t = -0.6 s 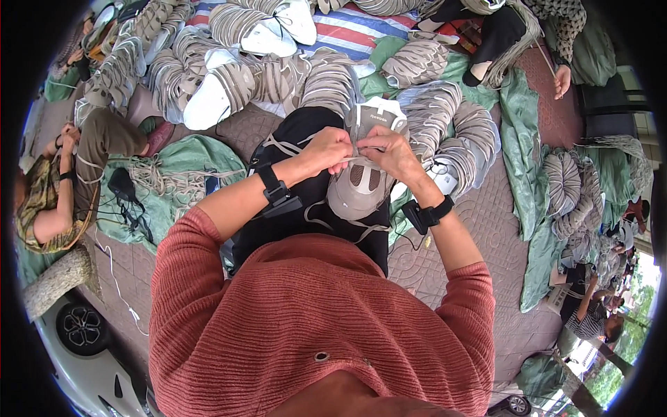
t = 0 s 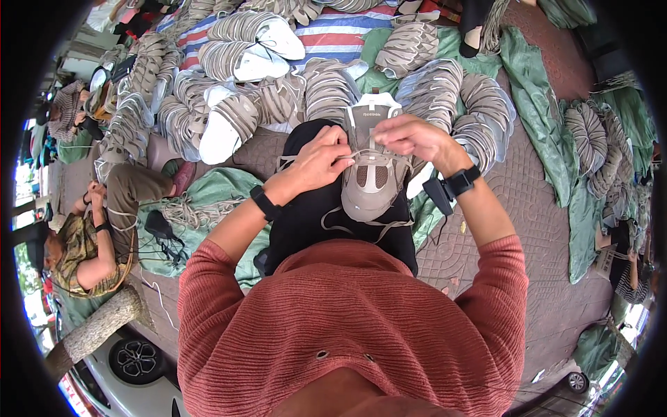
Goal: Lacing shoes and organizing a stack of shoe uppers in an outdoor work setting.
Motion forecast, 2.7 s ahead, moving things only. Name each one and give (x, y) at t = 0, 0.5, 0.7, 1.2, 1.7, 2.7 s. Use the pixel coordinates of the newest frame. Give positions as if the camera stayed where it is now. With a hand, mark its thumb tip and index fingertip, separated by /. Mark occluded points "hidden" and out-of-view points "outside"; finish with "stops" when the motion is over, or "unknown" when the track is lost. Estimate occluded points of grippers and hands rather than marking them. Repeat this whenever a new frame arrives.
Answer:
taupe shoelace: (365, 154) (406, 144) (406, 154) (385, 155) (330, 148) (377, 158)
left hand: (349, 163)/(344, 158) (346, 157)/(346, 152) (351, 157)/(360, 148) (372, 141)/(370, 142) (207, 149)/(212, 155) (369, 154)/(375, 145)
right hand: (384, 140)/(377, 141) (590, 144)/(589, 130) (621, 178)/(620, 167) (444, 149)/(435, 141) (401, 145)/(401, 144) (387, 155)/(392, 128)

